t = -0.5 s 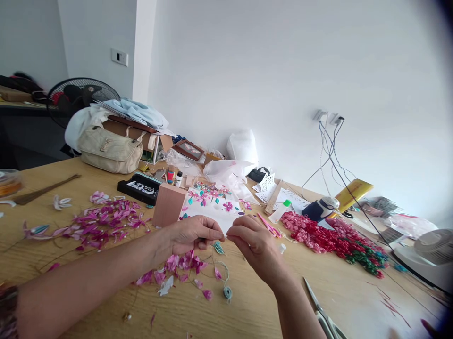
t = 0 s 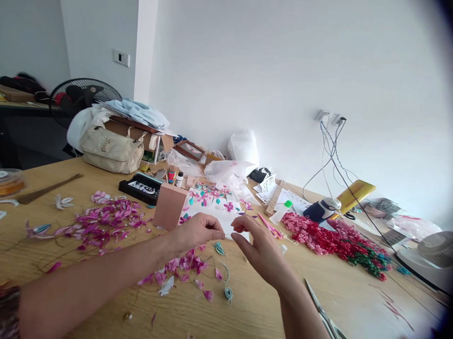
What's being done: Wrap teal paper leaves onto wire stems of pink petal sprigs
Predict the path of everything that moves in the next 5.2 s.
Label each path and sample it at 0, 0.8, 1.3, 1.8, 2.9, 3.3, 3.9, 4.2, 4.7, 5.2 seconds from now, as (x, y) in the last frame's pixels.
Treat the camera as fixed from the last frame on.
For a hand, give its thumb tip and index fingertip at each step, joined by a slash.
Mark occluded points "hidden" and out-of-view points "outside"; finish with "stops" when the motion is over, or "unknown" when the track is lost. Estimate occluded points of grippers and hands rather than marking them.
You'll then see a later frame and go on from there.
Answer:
white-handled scissors: (323, 315) (323, 315) (323, 315) (323, 315) (323, 315) (323, 315) (327, 323) (355, 306) (273, 311) (264, 303)
teal leaf on thin wire stem: (225, 235) (226, 233) (225, 237) (226, 235) (226, 236) (225, 236) (228, 238) (229, 238) (236, 244) (238, 251)
left hand: (227, 235)/(222, 240) (225, 233)/(221, 244) (228, 238)/(222, 241) (223, 234)/(219, 246) (224, 235)/(222, 247) (227, 233)/(225, 238) (235, 237)/(229, 241) (237, 239)/(230, 242) (241, 244)/(237, 248) (243, 250)/(238, 254)
right hand: (235, 234)/(231, 233) (230, 234)/(232, 242) (235, 235)/(228, 236) (231, 234)/(232, 242) (230, 237)/(233, 245) (256, 249)/(257, 258) (335, 336)/(330, 334) (346, 316)/(356, 310) (257, 322)/(254, 308) (248, 316)/(246, 304)

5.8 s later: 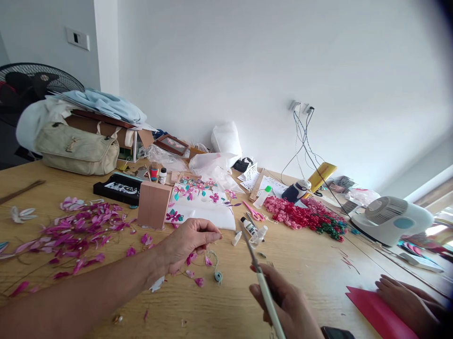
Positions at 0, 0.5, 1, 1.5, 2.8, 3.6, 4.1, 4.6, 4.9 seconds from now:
white-handled scissors: (260, 275) (315, 292) (313, 292) (308, 291) stops
teal leaf on thin wire stem: (220, 236) (194, 228) (198, 234) (203, 234) (211, 240) (214, 232) (209, 219) (212, 232) (207, 222)
left hand: (224, 234)/(220, 238) (215, 215)/(212, 219) (215, 217)/(212, 223) (215, 214)/(214, 224) (224, 226)/(221, 234) (219, 229)/(218, 228) (211, 219)/(212, 219) (217, 229)/(217, 229) (212, 224)/(211, 223)
right hand: (251, 282)/(250, 279) (318, 296)/(317, 301) (265, 261)/(260, 261) (199, 237)/(203, 252) (218, 243)/(218, 242) (228, 233)/(225, 239) (225, 237)/(223, 246) (234, 224)/(235, 233) (229, 238)/(228, 246)

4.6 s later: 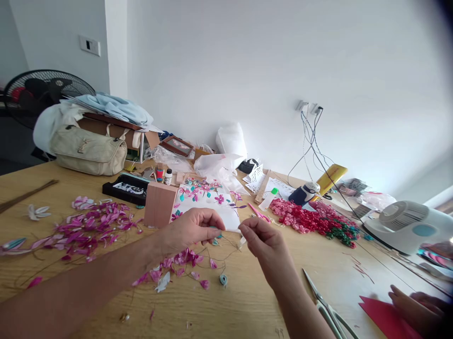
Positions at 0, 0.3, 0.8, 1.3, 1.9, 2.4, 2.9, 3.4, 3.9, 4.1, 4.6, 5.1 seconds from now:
teal leaf on thin wire stem: (218, 234) (213, 224) (211, 226) (221, 229) (218, 222) (219, 225) (213, 230) (215, 227) (213, 226) (213, 228) (214, 226) (212, 219)
left hand: (223, 232)/(223, 232) (218, 226)/(217, 226) (218, 231)/(221, 230) (225, 233)/(225, 227) (222, 225)/(221, 221) (220, 227)/(224, 225) (224, 234)/(229, 235) (227, 230)/(227, 230) (227, 233)/(222, 232) (226, 232)/(222, 229) (225, 227)/(217, 227) (219, 217)/(215, 221)
right hand: (240, 227)/(241, 236) (235, 241)/(234, 250) (244, 235)/(242, 242) (226, 232)/(228, 240) (219, 241)/(220, 248) (223, 239)/(222, 242) (241, 235)/(238, 243) (235, 238)/(233, 247) (236, 235)/(233, 242) (236, 235)/(234, 239) (235, 236)/(232, 243) (232, 242)/(237, 229)

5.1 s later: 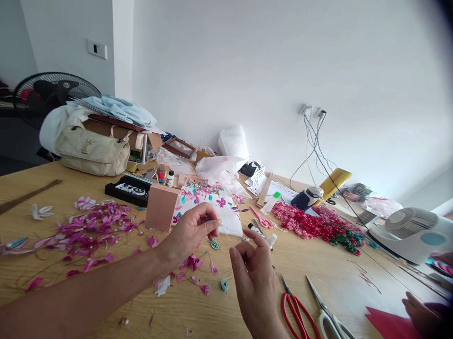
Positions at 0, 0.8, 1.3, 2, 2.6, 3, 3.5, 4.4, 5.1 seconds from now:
teal leaf on thin wire stem: (214, 222) (216, 225) (221, 234) (215, 224) (224, 234) (224, 233) (224, 237) (227, 248) (224, 238)
left hand: (221, 221)/(217, 225) (222, 221)/(215, 225) (230, 233)/(219, 234) (225, 220)/(215, 225) (225, 234)/(226, 233) (225, 235)/(227, 231) (225, 239)/(224, 235) (230, 247)/(231, 254) (226, 239)/(235, 237)
right hand: (235, 247)/(240, 234) (238, 239)/(237, 249) (240, 233)/(243, 244) (227, 247)/(234, 257) (237, 232)/(237, 241) (236, 233)/(237, 243) (239, 232)/(239, 241) (226, 231)/(225, 241) (291, 304)/(290, 316)

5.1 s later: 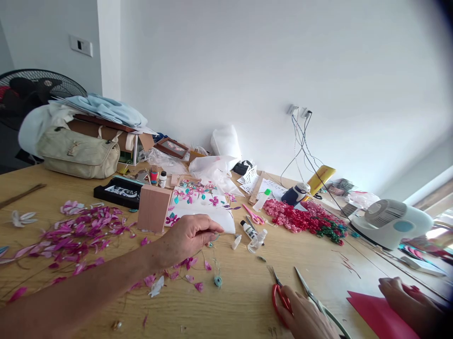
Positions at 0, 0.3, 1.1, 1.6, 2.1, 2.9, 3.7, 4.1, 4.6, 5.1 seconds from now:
red-handled scissors: (280, 293) (280, 291) (279, 293) (280, 294) (255, 281) (235, 269) (279, 289) hidden hidden hidden
left hand: (217, 236)/(226, 234) (215, 237)/(225, 231) (217, 239)/(229, 229) (211, 234)/(225, 224) (212, 238)/(228, 230) (208, 236)/(227, 231) (207, 231)/(222, 222) (216, 238)/(220, 228) (221, 237)/(219, 225) (219, 233)/(214, 239)
right hand: (280, 294)/(280, 305) (278, 295)/(280, 302) (292, 303)/(284, 302) (284, 306)/(284, 312) (254, 286)/(251, 279) (238, 272)/(238, 273) (279, 287)/(284, 302) unknown

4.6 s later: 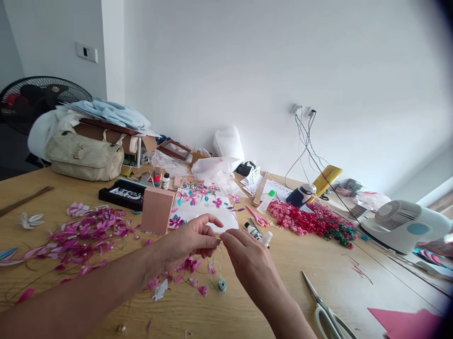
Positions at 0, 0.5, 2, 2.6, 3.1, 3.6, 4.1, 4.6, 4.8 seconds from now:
teal leaf on thin wire stem: (217, 238) (219, 242) (213, 211) (225, 230) (231, 239) (235, 238) (234, 230) (223, 207) (221, 208)
left hand: (225, 240)/(223, 228) (223, 236)/(218, 242) (213, 221)/(209, 229) (224, 247)/(216, 250) (226, 258)/(219, 259) (227, 259)/(220, 259) (223, 243)/(215, 247) (218, 263)/(222, 274) (220, 263)/(219, 273)
right hand: (227, 242)/(218, 246) (216, 244)/(215, 250) (210, 213)/(216, 216) (220, 239)/(225, 242) (224, 254)/(224, 254) (225, 253)/(227, 252) (224, 238)/(225, 240) (224, 208)/(220, 211) (222, 209)/(219, 213)

